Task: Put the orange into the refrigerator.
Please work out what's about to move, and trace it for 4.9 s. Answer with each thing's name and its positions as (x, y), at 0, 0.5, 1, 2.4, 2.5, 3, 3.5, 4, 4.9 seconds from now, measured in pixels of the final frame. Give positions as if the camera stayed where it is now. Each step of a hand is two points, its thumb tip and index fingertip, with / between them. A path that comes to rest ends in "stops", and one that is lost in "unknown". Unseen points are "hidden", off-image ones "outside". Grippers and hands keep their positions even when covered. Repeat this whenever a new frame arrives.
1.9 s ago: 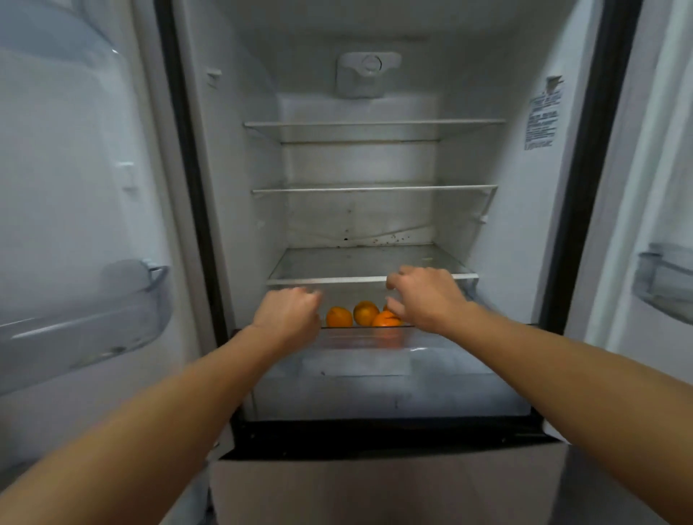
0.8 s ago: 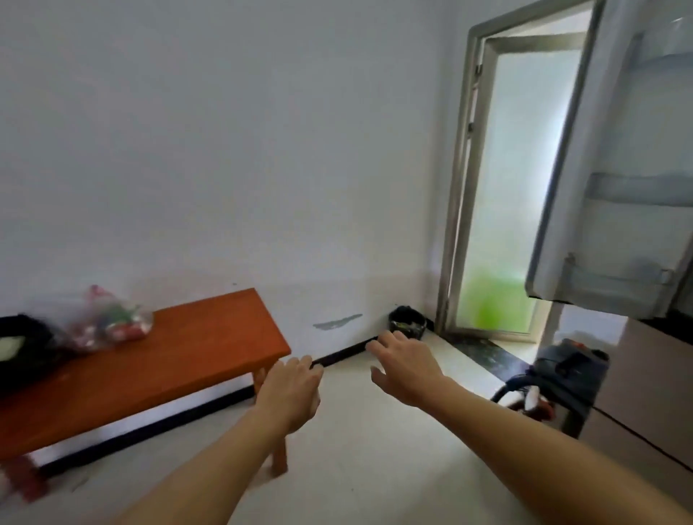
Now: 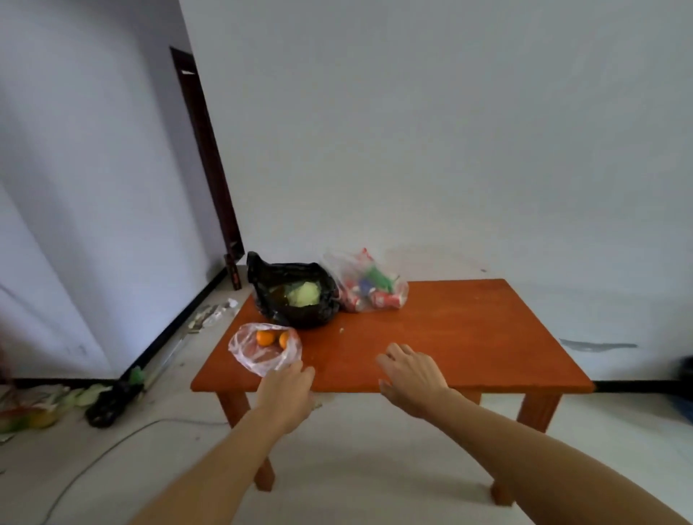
orange: (265, 338) (265, 338) (265, 338) (263, 327) (261, 322) (319, 321) (519, 419) outside hidden
orange: (285, 340) (285, 340) (285, 340) (281, 316) (282, 312) (343, 336) outside outside hidden
left hand: (315, 384)/(313, 377) (256, 334)/(259, 330) (253, 329)/(267, 323) (244, 340)/(264, 324) (247, 332)/(265, 316) (306, 330)/(330, 312) (500, 425)/(549, 413) outside unknown
right hand: (378, 373)/(378, 360) (300, 328)/(297, 321) (271, 333)/(268, 330) (270, 321)/(291, 306) (271, 318)/(292, 302) (332, 346)/(357, 322) outside unknown

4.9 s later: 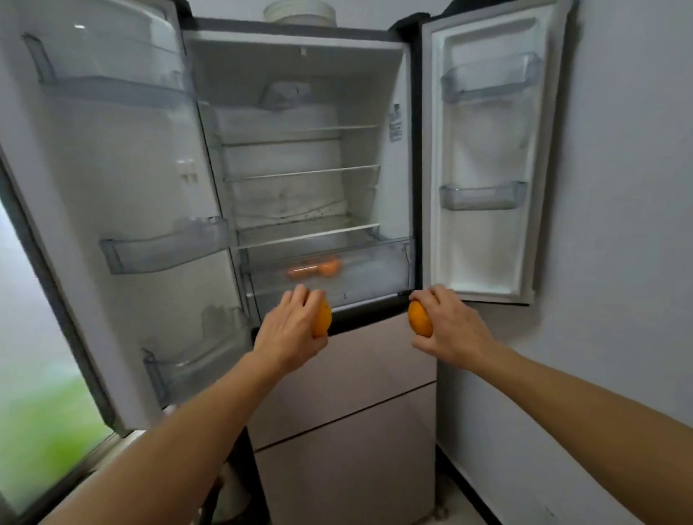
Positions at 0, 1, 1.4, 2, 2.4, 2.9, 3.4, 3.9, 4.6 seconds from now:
orange: (321, 317) (292, 242) (291, 250) (298, 248) stops
orange: (420, 317) (316, 248) (308, 264) (313, 264) (313, 264) (313, 264) hidden hidden hidden
clear refrigerator drawer: (330, 279) (330, 279) (330, 279) (330, 279) (330, 279) (337, 270) (321, 258) (318, 256) (339, 249)
left hand: (326, 335)/(322, 295) (288, 270)/(285, 254) (283, 282)/(280, 266) (287, 267)/(282, 260) (307, 246)/(293, 261) (314, 243)/(297, 262) (294, 237)/(288, 239) (292, 237)/(285, 237) (301, 302)/(298, 296)
right hand: (410, 341)/(411, 296) (322, 261)/(313, 249) (314, 276)/(300, 261) (326, 255)/(323, 248) (340, 238)/(351, 245) (350, 236)/(367, 248) (339, 225)/(340, 228) (334, 227)/(336, 230) (344, 272)/(339, 262)

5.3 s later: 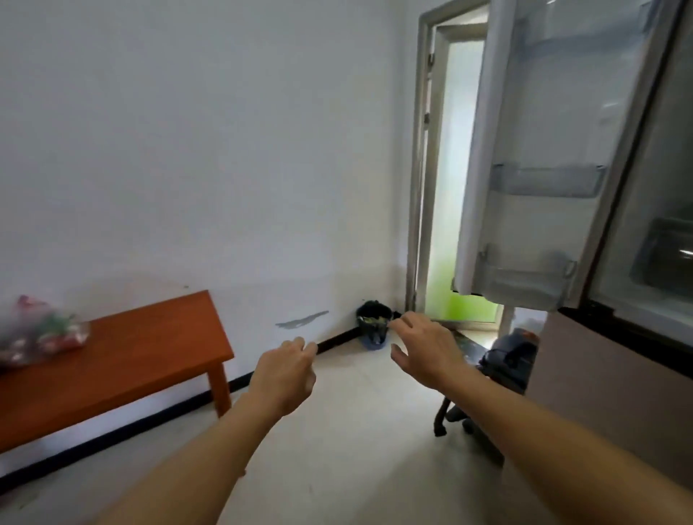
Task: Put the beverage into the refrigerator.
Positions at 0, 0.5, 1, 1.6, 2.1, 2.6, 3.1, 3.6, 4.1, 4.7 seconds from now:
translucent plastic bag with red print: (41, 333) (41, 333) (41, 333) (41, 333) (41, 333) (38, 337) (63, 348) (62, 350) (71, 354) (66, 347)
left hand: (309, 361)/(309, 356) outside outside outside outside outside (9, 326)/(17, 323) (11, 331)/(23, 325) (27, 334)/(35, 323) outside/(16, 349)
right hand: (396, 354)/(396, 338) (12, 418)/(20, 395) outside outside outside (7, 322)/(5, 320) (92, 333)/(90, 337) (56, 329)/(63, 315) (92, 321)/(90, 319) (62, 350)/(60, 341)

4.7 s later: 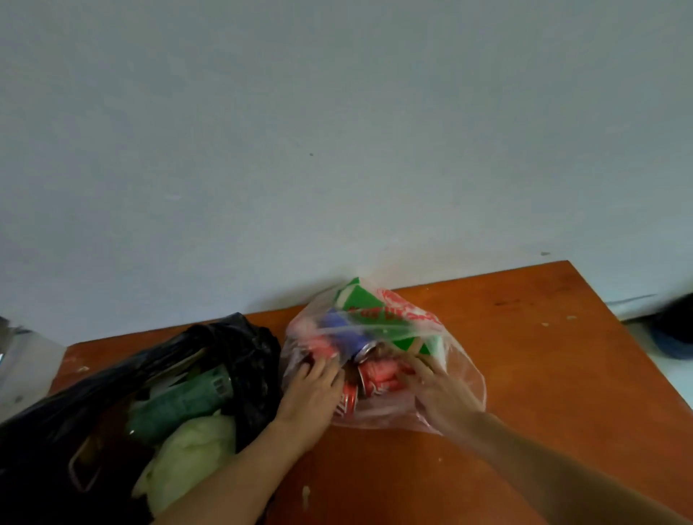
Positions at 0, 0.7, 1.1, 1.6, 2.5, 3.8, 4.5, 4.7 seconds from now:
green and white packet: (381, 319) (377, 319) (388, 319) (447, 330) (621, 400) hidden hidden hidden
red cola can: (384, 376) (384, 376) (384, 376) (404, 372) (443, 390) hidden hidden hidden
left hand: (318, 420)/(331, 385) (350, 336)/(359, 298) (339, 318)/(351, 299) (400, 384)/(410, 338) (478, 440)/(464, 344) unknown
right hand: (420, 421)/(403, 385) (381, 340)/(384, 303) (403, 347)/(400, 320) (427, 340)/(444, 321) (593, 390)/(617, 363) unknown

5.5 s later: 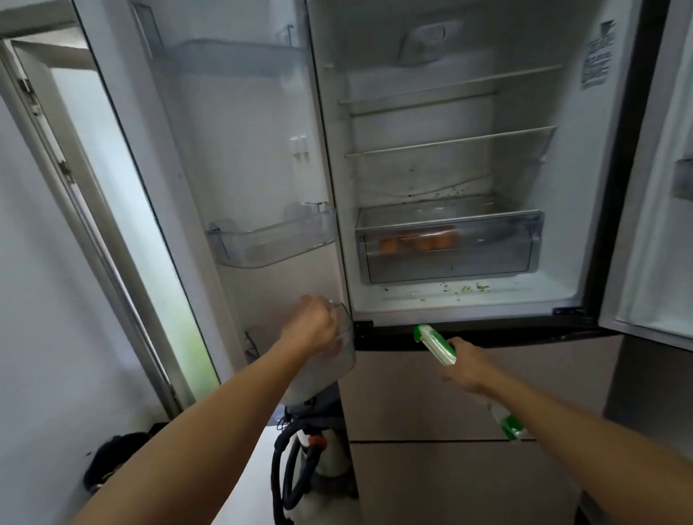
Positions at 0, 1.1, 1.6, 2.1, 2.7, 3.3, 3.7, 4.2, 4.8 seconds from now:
green and white packet: (468, 377) (508, 221) (443, 205) (390, 211) (372, 209) (376, 208) (376, 208) (376, 208) hidden
left hand: (330, 308)/(326, 324) (416, 240)/(408, 239) (385, 220)/(376, 222) (377, 220)/(374, 230) (378, 221)/(375, 231) (391, 232)/(383, 227) (422, 318)/(412, 311) outside unknown
right hand: (438, 374)/(448, 344) (477, 197)/(479, 203) (417, 201)/(424, 199) (370, 204)/(380, 204) (375, 204)/(379, 205) (412, 207)/(408, 202) (435, 281)/(426, 273) (265, 523)/(250, 491) unknown

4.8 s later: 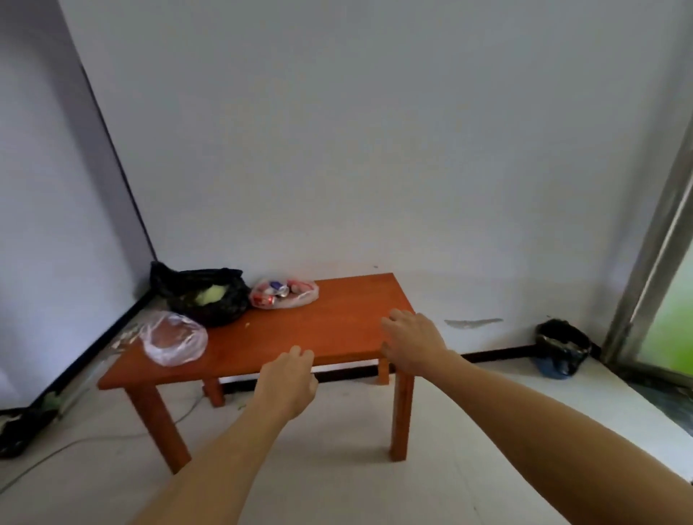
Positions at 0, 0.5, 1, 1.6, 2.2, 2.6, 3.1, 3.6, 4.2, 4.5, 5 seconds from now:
translucent plastic bag with red print: (284, 293) (284, 293) (284, 293) (287, 302) (288, 310) (290, 308) (287, 299) (278, 285) stops
red cola can: (263, 299) (263, 299) (263, 299) (263, 299) (263, 299) (263, 299) (263, 299) (264, 301) (263, 309) (270, 301) (287, 271)
blue soda can: (278, 288) (278, 288) (278, 288) (278, 288) (278, 288) (278, 288) (275, 281) (277, 288) (298, 279) (299, 278) (309, 265)
left hand: (316, 369)/(313, 363) (252, 301)/(252, 295) (247, 280)/(247, 278) (272, 294)/(280, 289) (254, 279)/(252, 277) (253, 288)/(261, 278) (262, 281)/(261, 281) (258, 289)/(261, 287) (267, 305)/(277, 294) (269, 296)/(276, 285) (283, 270)/(290, 256)
right hand: (385, 336)/(385, 331) (298, 285)/(297, 276) (282, 269)/(282, 266) (293, 274)/(295, 276) (276, 281)/(272, 278) (281, 277)/(278, 278) (275, 274)/(276, 275) (271, 292)/(280, 281) (294, 284)/(300, 269) (294, 283)/(302, 267) (306, 273)/(316, 253)

